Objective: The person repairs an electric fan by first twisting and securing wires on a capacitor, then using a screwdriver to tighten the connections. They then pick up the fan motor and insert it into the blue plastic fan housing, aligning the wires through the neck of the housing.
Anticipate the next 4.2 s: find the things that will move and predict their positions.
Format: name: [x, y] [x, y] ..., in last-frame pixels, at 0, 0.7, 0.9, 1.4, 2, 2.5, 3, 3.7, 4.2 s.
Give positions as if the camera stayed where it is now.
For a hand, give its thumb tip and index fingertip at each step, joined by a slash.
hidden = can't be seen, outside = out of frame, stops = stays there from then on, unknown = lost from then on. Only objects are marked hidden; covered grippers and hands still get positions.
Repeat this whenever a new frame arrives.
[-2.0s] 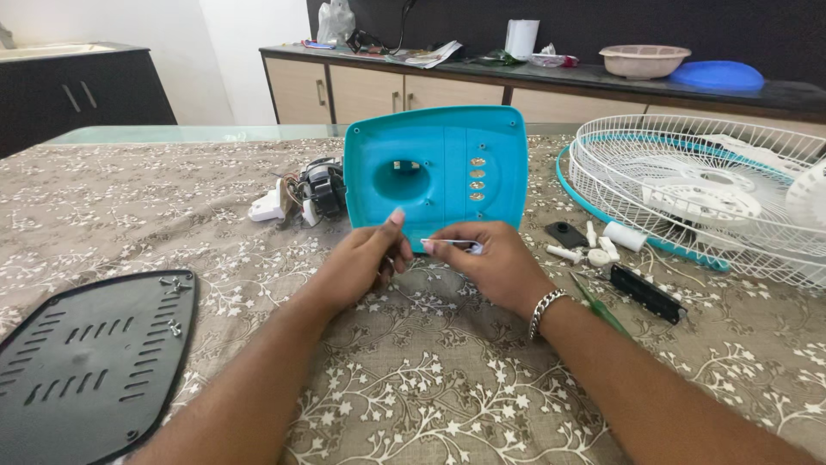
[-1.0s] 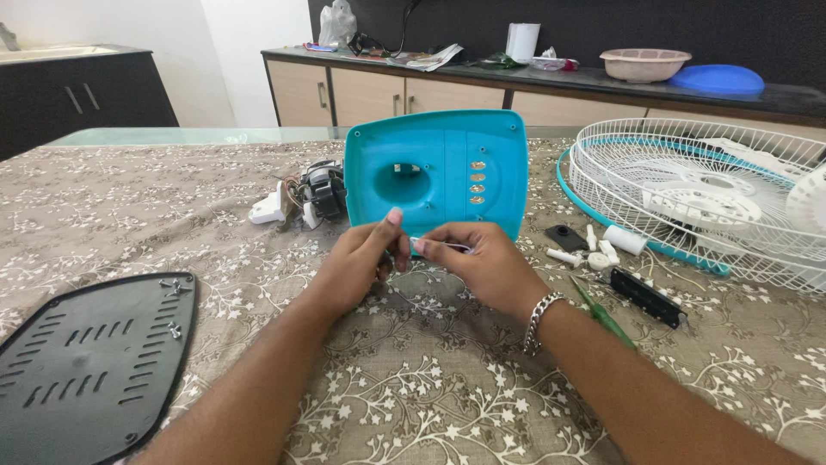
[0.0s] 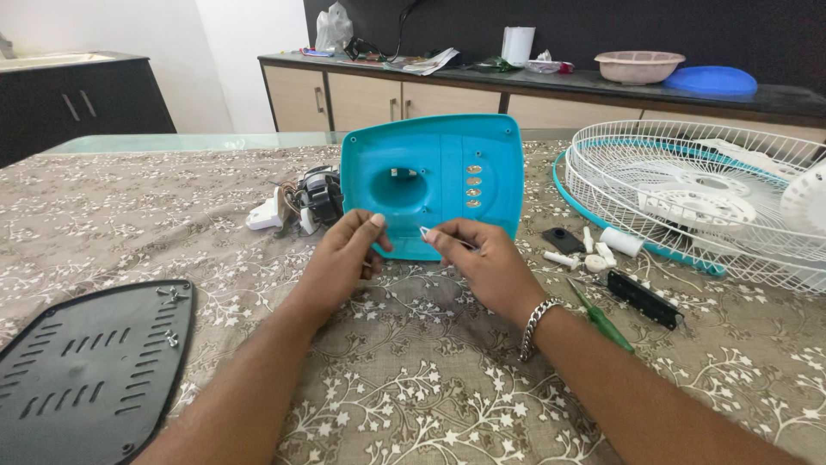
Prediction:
white cylindrical capacitor with wire leads: [465, 244] [446, 287] [445, 287] [459, 279] [459, 290] [474, 299] [472, 238] [458, 242] [474, 236]
left hand: [377, 219]/[382, 238] [408, 229]/[416, 237] [406, 228]/[410, 236] [401, 228]/[406, 225] [410, 239]/[416, 236] [411, 245]/[408, 239] [395, 227]/[394, 229] [412, 246]/[411, 236] [390, 239]/[390, 233]
right hand: [433, 240]/[428, 244] [439, 227]/[424, 235] [446, 223]/[429, 235] [461, 214]/[450, 226] [430, 233]/[423, 232] [429, 245]/[415, 252] [436, 235]/[437, 238] [428, 245]/[429, 246] [444, 235]/[448, 240]

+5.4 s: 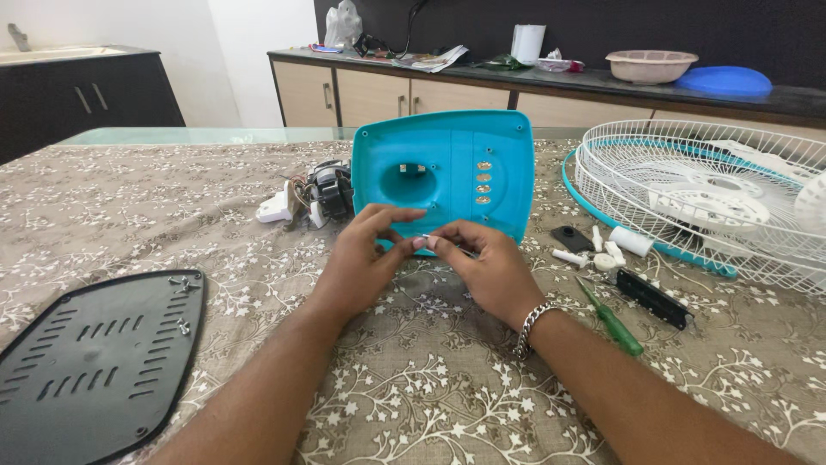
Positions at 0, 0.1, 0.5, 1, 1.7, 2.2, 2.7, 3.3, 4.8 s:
white cylindrical capacitor with wire leads: [432, 249] [432, 253] [462, 252] [472, 247] [468, 251] [470, 250] [465, 249] [486, 286] [461, 258]
left hand: [420, 243]/[420, 214] [419, 243]/[422, 230] [409, 236]/[416, 233] [401, 226]/[399, 212] [417, 233]/[411, 237] [419, 228]/[410, 238] [422, 227]/[410, 244] [421, 249]/[425, 236] [412, 249]/[412, 253]
right hand: [434, 244]/[430, 245] [432, 244]/[429, 242] [430, 245]/[429, 243] [442, 235]/[438, 233] [433, 247]/[431, 232] [433, 244]/[429, 239] [433, 245]/[426, 243] [446, 241]/[436, 251] [423, 262]/[427, 253]

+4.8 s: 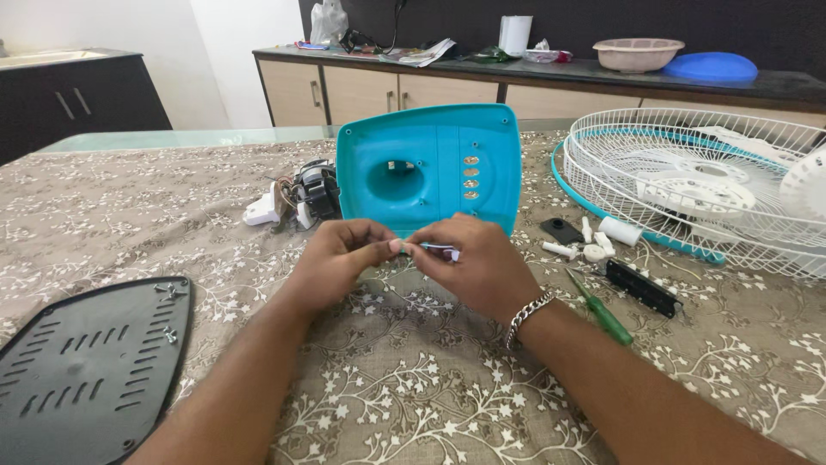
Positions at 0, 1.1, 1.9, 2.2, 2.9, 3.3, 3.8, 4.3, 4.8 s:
white cylindrical capacitor with wire leads: [450, 253] [449, 250] [475, 297] [454, 244] [448, 249] [475, 294] [446, 246] [472, 299] [435, 261]
left hand: [400, 246]/[402, 249] [396, 247]/[397, 250] [399, 251]/[397, 249] [395, 239]/[401, 243] [400, 239]/[401, 245] [401, 255]/[402, 226] [398, 238]/[398, 246] [403, 255]/[404, 240] [394, 236]/[399, 233]
right hand: [412, 258]/[416, 249] [413, 252]/[415, 244] [422, 243]/[419, 253] [419, 236]/[416, 245] [415, 249]/[416, 239] [431, 237]/[420, 251] [418, 244]/[421, 245] [424, 242]/[419, 259] [421, 232]/[420, 247]

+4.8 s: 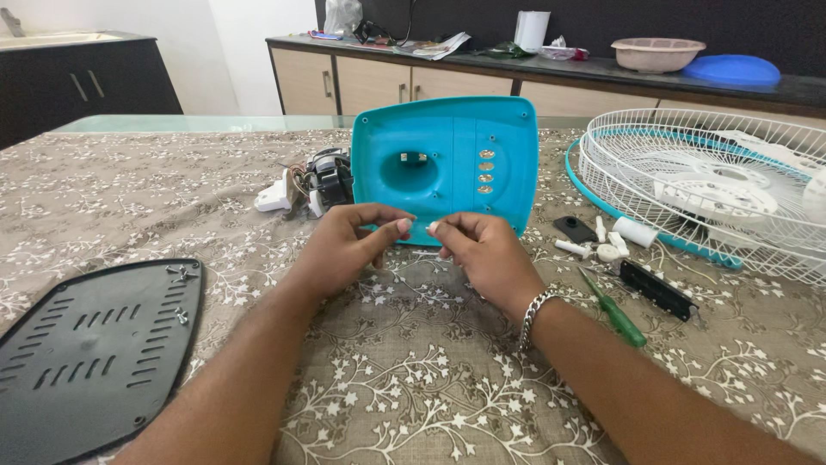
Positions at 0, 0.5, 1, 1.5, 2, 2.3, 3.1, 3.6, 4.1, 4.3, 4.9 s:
white cylindrical capacitor with wire leads: [445, 256] [461, 244] [480, 292] [462, 241] [477, 296] [458, 245] [452, 241] [472, 282] [477, 294] stops
left hand: [405, 230]/[409, 227] [411, 238]/[407, 237] [407, 248]/[407, 225] [404, 237]/[401, 224] [410, 241]/[411, 234] [412, 236]/[411, 241] [403, 228]/[407, 228] [412, 242]/[415, 237] [408, 243]/[407, 236] [411, 247]/[408, 239] [405, 250]/[406, 222]
right hand: [432, 226]/[430, 242] [430, 242]/[433, 240] [439, 233]/[427, 246] [429, 234]/[429, 245] [428, 232]/[421, 246] [427, 241]/[428, 234] [422, 234]/[424, 234] [435, 226]/[433, 233] [426, 242]/[418, 252] [430, 241]/[422, 251] [433, 240]/[431, 253]

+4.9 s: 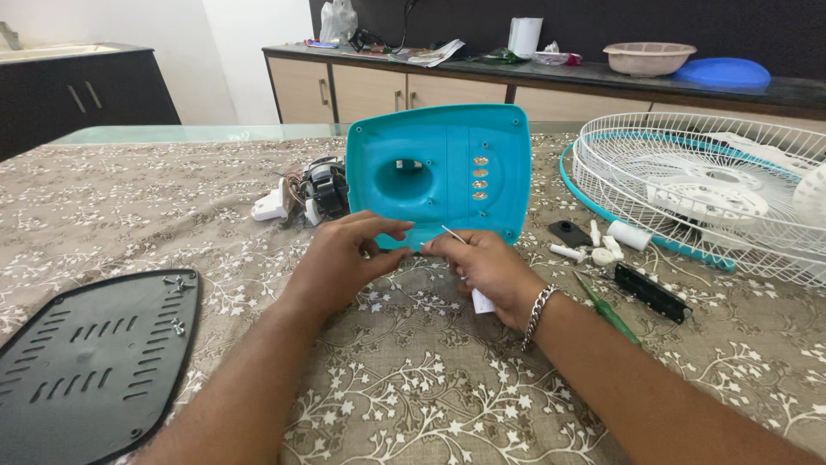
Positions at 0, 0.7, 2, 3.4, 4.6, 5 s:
white cylindrical capacitor with wire leads: [481, 301] [453, 234] [482, 287] [455, 243] [465, 292] [456, 278]
left hand: [404, 257]/[405, 229] [413, 237]/[411, 239] [405, 244]/[409, 221] [412, 232]/[405, 239] [399, 233]/[404, 230] [419, 233]/[422, 226]
right hand: [432, 246]/[430, 259] [430, 238]/[432, 241] [440, 232]/[428, 248] [424, 241]/[424, 235] [424, 227]/[425, 224] [440, 210]/[434, 219]

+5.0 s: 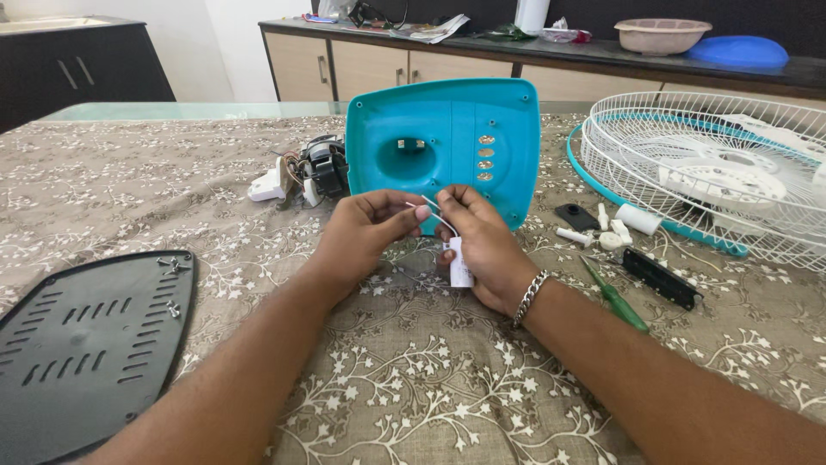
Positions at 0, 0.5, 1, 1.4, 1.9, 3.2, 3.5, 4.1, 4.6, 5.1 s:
white cylindrical capacitor with wire leads: [460, 262] [443, 255] [468, 263] [470, 269] [470, 269] [434, 228] [466, 271] stops
left hand: [421, 215]/[424, 209] [411, 195]/[410, 191] [422, 202]/[424, 202] [419, 209]/[425, 208] [413, 214]/[415, 208] [410, 212]/[414, 187] [409, 214]/[411, 212] [405, 206]/[408, 208] [408, 205]/[409, 206] [406, 212]/[404, 210]
right hand: [443, 191]/[436, 201] [446, 191]/[434, 193] [443, 200]/[437, 207] [430, 210]/[423, 217] [431, 211]/[420, 218] [430, 210]/[420, 218] [425, 213]/[416, 219] [425, 211]/[420, 223] [429, 204]/[417, 200] [440, 201]/[425, 203]

